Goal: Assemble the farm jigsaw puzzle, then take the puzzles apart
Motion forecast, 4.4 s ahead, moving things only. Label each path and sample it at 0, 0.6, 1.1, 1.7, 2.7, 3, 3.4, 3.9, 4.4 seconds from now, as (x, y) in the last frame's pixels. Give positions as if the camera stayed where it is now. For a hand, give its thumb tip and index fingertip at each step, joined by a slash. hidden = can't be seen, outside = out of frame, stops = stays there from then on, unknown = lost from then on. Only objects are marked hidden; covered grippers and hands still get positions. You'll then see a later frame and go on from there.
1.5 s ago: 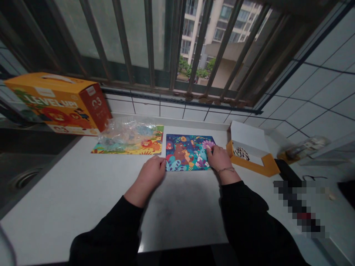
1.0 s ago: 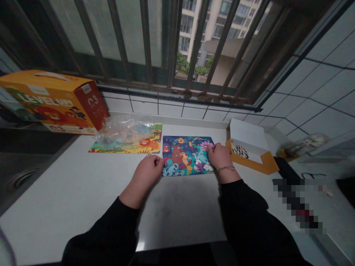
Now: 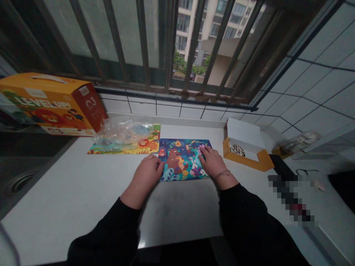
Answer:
blue animal jigsaw puzzle: (186, 159) (188, 176) (190, 176) (183, 174) (183, 170) (182, 175) (182, 177) (181, 180) (181, 180)
left hand: (163, 163)/(161, 169) (161, 162)/(159, 168) (161, 160)/(159, 162) (165, 158)/(164, 154) (163, 155)/(166, 151) (165, 156)/(165, 150) (165, 157)/(162, 151) (168, 162)/(162, 151) (170, 166)/(166, 154)
right hand: (199, 155)/(200, 148) (218, 170)/(218, 168) (215, 158)/(216, 165) unknown

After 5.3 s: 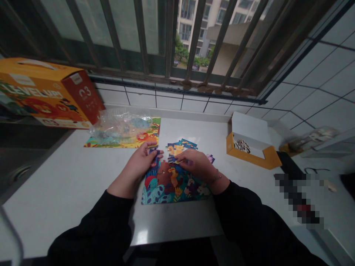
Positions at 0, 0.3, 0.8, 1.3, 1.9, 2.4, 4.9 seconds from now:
left hand: (161, 151)/(157, 145) (160, 152)/(157, 148) (162, 159)/(160, 159) (164, 169)/(163, 163) (165, 165)/(162, 158) (165, 157)/(161, 152) (175, 171)/(176, 149)
right hand: (178, 164)/(177, 164) (174, 168)/(176, 167) (170, 172)/(171, 166) (171, 171)/(174, 166) (172, 168)/(175, 165) (177, 160)/(176, 160) (177, 160)/(178, 156)

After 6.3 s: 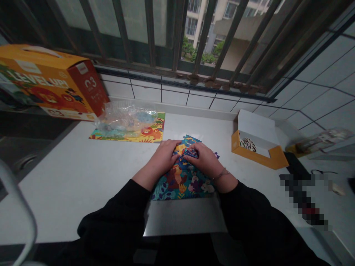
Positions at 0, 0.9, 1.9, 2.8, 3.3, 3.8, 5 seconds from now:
stack of puzzle pieces: (190, 153) (191, 146) (188, 155) (191, 152) (195, 144) (194, 148) (192, 149)
left hand: (177, 155)/(182, 143) (179, 153)/(182, 145) (179, 152)/(182, 150) (179, 146)/(178, 143) (186, 146)/(186, 145) (178, 146)/(183, 144) (183, 143)/(183, 143)
right hand: (185, 157)/(188, 152) (188, 149)/(194, 144) (184, 160)/(186, 153) (184, 157)/(187, 151) (192, 145)/(195, 143) (188, 152)/(189, 146) (185, 153)/(187, 147)

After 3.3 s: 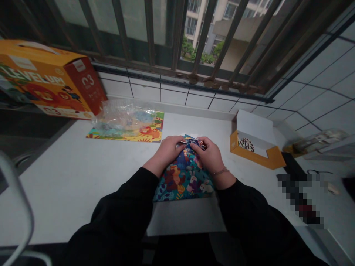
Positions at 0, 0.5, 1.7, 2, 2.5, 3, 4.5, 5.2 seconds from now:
stack of puzzle pieces: (194, 143) (192, 148) (190, 149) (190, 148) (189, 149) (189, 150) (196, 146) (196, 146)
left hand: (185, 145)/(185, 145) (177, 146)/(181, 144) (182, 142)/(181, 143) (181, 143)/(183, 144) (181, 138)/(182, 136) (185, 141)/(185, 150) (178, 141)/(180, 136) (182, 145)/(181, 140)
right hand: (190, 145)/(194, 143) (186, 152)/(188, 145) (184, 153)/(186, 147) (184, 152)/(185, 144) (182, 155)/(183, 148) (182, 159)/(188, 142) (188, 149)/(193, 146) (188, 149)/(192, 146)

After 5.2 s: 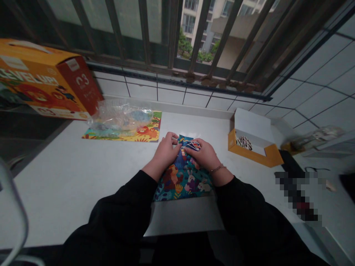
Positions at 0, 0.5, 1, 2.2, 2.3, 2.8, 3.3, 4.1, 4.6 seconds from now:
stack of puzzle pieces: (194, 146) (197, 143) (197, 143) (210, 139) (207, 140) (200, 148) (200, 146) (194, 150) (189, 153)
left hand: (180, 145)/(178, 139) (179, 137)/(176, 134) (175, 135)/(172, 134) (196, 173)/(194, 161) (193, 167)/(191, 159) (189, 161)/(192, 153) (183, 151)/(183, 145) (181, 146)/(183, 145) (185, 147)/(186, 145)
right hand: (185, 148)/(190, 145) (188, 144)/(193, 142) (190, 142)/(196, 140) (202, 136)/(207, 139) (199, 140)/(204, 143) (192, 154)/(197, 151) (190, 152)/(198, 145) (185, 160)/(189, 149) (181, 164)/(184, 143)

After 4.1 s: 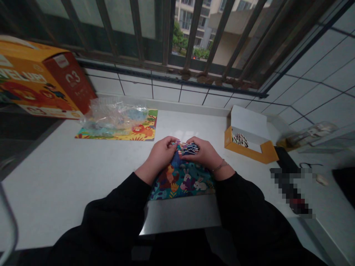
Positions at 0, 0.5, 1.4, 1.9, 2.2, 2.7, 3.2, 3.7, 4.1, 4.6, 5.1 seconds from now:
blue animal jigsaw puzzle: (181, 175) (181, 175) (181, 175) (181, 175) (183, 172) (183, 164) (183, 164) (180, 160) stops
stack of puzzle pieces: (190, 149) (185, 151) (181, 153) (185, 151) (211, 135) (206, 143) (206, 144) (207, 146) (204, 147) (210, 149) (204, 150)
right hand: (181, 158)/(185, 147) (177, 162)/(180, 141) (172, 162)/(173, 149) (179, 158)/(178, 148) (201, 138)/(207, 129) (200, 149)/(204, 143) (200, 151)/(206, 142) (200, 153)/(206, 145) (198, 154)/(205, 146) (202, 156)/(208, 145) (198, 159)/(201, 147)

